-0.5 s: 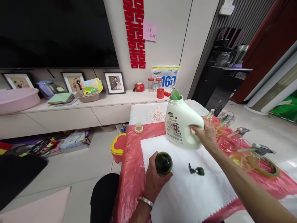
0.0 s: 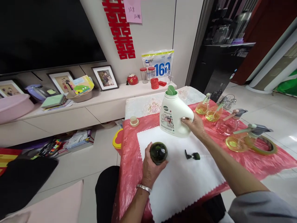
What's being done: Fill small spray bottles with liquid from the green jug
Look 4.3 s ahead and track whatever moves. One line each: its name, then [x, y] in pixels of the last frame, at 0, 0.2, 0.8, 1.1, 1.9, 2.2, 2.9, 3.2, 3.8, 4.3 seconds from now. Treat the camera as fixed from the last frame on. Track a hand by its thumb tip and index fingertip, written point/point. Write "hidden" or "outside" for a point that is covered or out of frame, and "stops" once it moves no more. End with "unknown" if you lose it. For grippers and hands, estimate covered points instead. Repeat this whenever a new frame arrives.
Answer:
dark green pump head: [193, 155] [193, 155] [191, 156] [193, 152] [165, 134] [160, 147] [161, 147] [161, 147] [163, 151] [160, 150]
right hand: [182, 118]/[185, 115] [190, 129]/[192, 120] [198, 161]/[194, 163] [194, 158]/[190, 152] [162, 141]/[161, 135] [158, 151]/[156, 145] [157, 153]/[158, 150] [156, 153]/[158, 152] [156, 154]/[156, 150] [161, 152]/[155, 146]

